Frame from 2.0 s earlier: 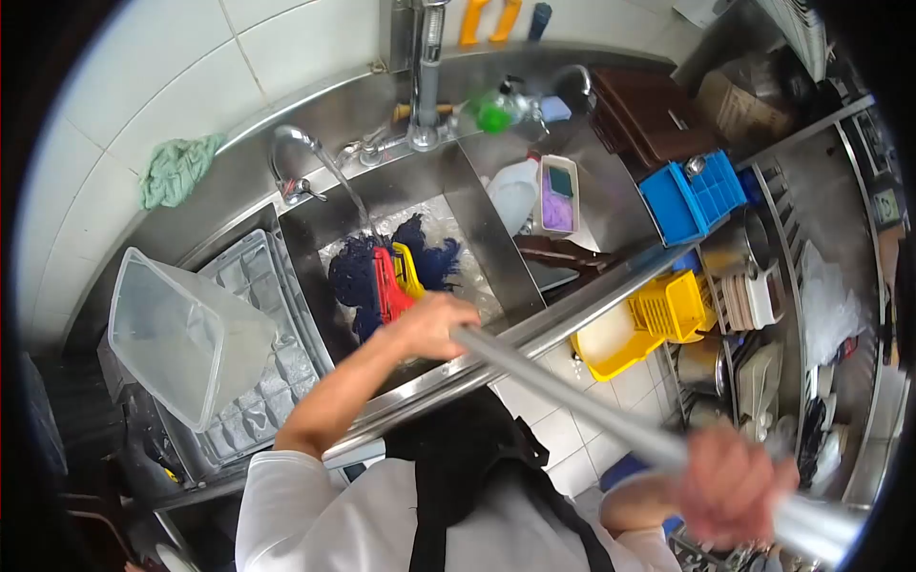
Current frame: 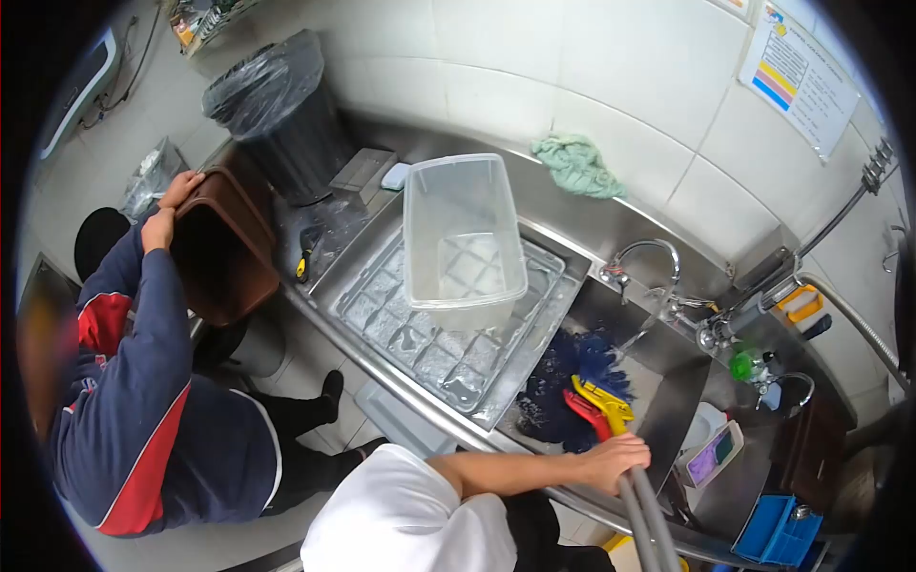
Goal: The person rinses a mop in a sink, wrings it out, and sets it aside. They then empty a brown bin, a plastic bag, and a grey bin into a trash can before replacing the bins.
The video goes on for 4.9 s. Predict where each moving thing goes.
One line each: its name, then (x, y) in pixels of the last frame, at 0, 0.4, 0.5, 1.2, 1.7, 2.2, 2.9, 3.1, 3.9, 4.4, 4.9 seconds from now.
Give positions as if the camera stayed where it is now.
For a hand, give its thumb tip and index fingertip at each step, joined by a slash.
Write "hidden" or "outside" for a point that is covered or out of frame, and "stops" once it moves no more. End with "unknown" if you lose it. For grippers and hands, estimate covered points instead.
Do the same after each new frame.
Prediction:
pair of blue string mops with yellow and red clamps: hidden (600, 485) (605, 458) (616, 453) (617, 498) (603, 484) (625, 474) (601, 440) (614, 455) (638, 506) (636, 478)

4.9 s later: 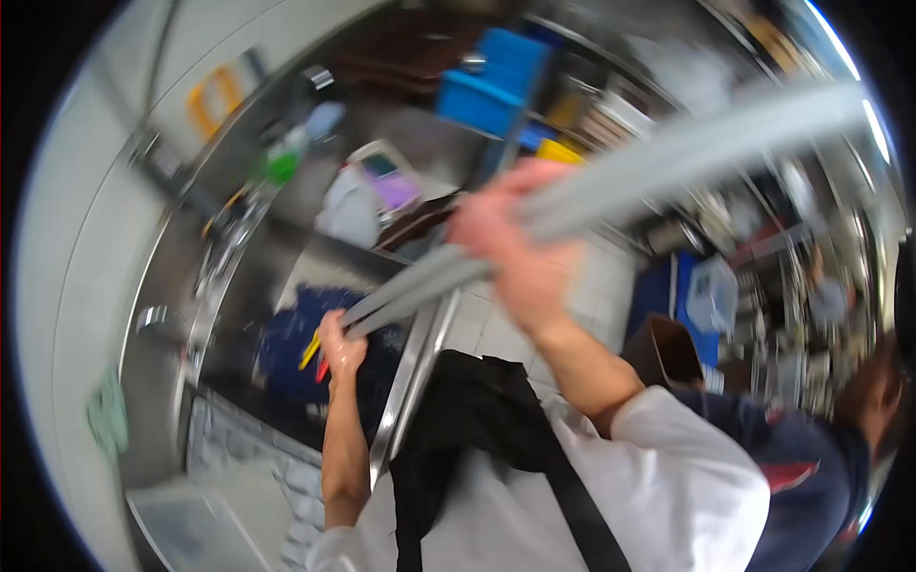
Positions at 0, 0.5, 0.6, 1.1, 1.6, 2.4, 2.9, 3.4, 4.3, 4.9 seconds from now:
pair of blue string mops with yellow and red clamps: (386, 303) (345, 319) (370, 340) (375, 332) (382, 375) (350, 370) (350, 370) (350, 370) (303, 358) (337, 345)
left hand: (357, 320)/(345, 308) (329, 332)/(316, 321) (338, 333)/(326, 321) (226, 310)/(228, 308) (220, 308)/(216, 301) (189, 334)/(209, 319) (200, 307)/(210, 297) (201, 324)/(203, 323) (332, 339)/(310, 330) (342, 359)/(331, 331)
right hand: (494, 210)/(527, 174) (483, 203)/(508, 181) (511, 231)/(539, 207) (477, 268)/(495, 252) (472, 393)/(429, 413) (182, 313)/(190, 318) (193, 320)/(193, 319) (368, 341)/(339, 327) (878, 279)/(857, 190) (588, 259)/(545, 215)

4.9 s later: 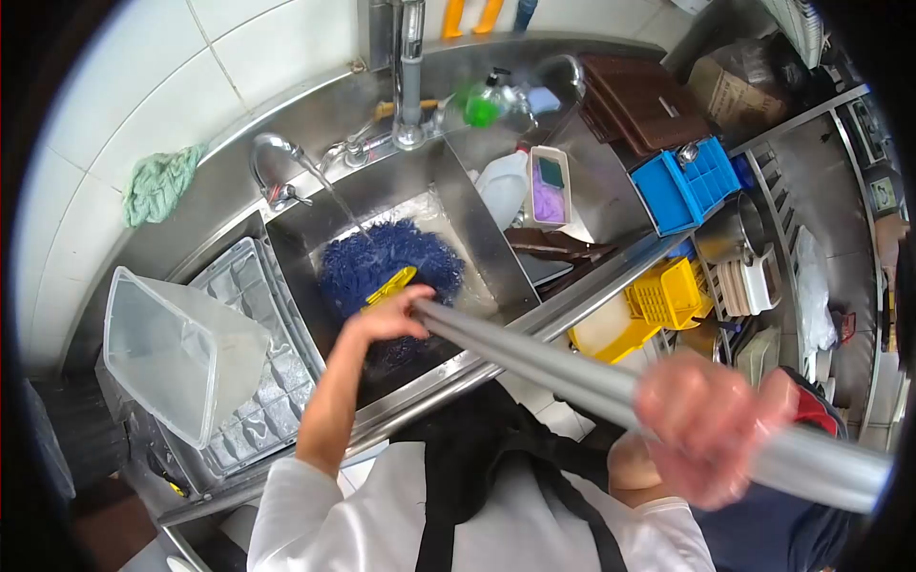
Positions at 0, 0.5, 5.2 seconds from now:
pair of blue string mops with yellow and red clamps: (458, 326) (483, 332) (383, 295)
left hand: (423, 319)/(431, 288) (362, 214)/(373, 209) (410, 274)/(394, 255)
right hand: (774, 493)/(770, 449) (735, 476)/(734, 439) outside

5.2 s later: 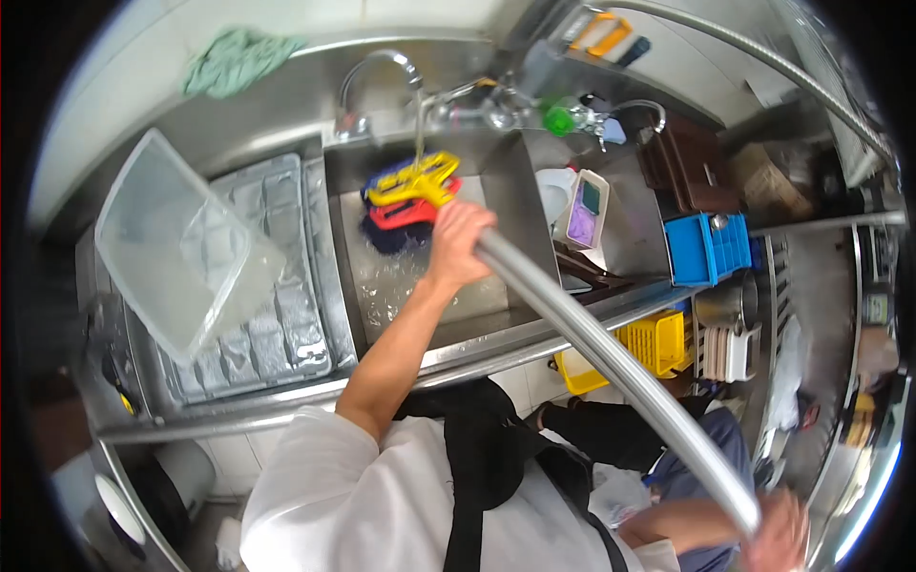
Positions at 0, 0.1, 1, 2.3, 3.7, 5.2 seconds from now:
pair of blue string mops with yellow and red clamps: (494, 250) (484, 260) (619, 334) outside (738, 504) (768, 309)
left hand: (492, 242)/(488, 219) (456, 239)/(458, 211) (402, 186)/(410, 179) (684, 513)/(680, 526) (724, 461)/(737, 465) (584, 365)/(575, 350)
right hand: outside (722, 496)/(724, 474) (709, 484)/(706, 472) unknown

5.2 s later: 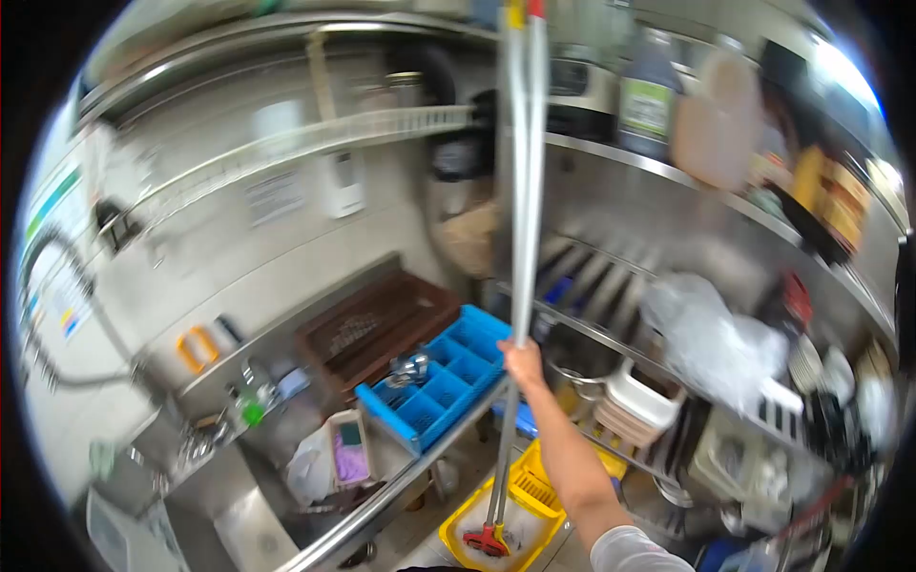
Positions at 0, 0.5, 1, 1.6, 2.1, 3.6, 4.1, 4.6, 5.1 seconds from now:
left hand: outside/(365, 571) outside outside unknown
right hand: (501, 339)/(505, 343) (371, 502)/(373, 472) outside unknown

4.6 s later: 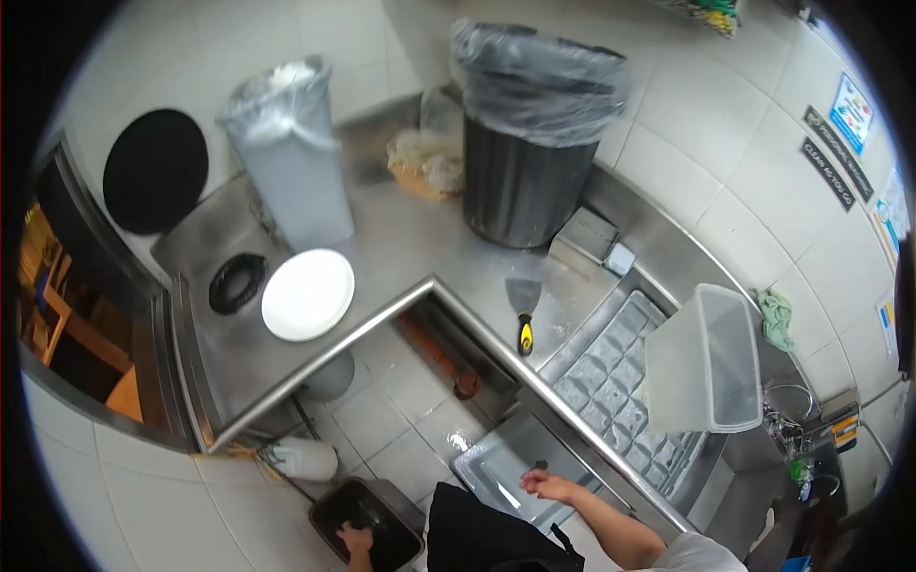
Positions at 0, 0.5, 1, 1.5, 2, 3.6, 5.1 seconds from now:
crumpled clear plastic bags with yellow residue: (426, 157) (426, 157) (437, 154) (428, 124) (430, 104) (414, 274) (320, 331)
left hand: (367, 523)/(347, 518) (401, 294)/(393, 271) (386, 222)/(379, 211) (402, 103)/(391, 105) (402, 85)/(383, 80) (428, 244)/(426, 234) (394, 517)/(391, 516)
right hand: (518, 484)/(518, 477) (446, 255)/(445, 254) (433, 138)/(439, 139) (398, 115)/(412, 102) (417, 105)/(414, 108) (434, 237)/(422, 220) (288, 329)/(291, 319)

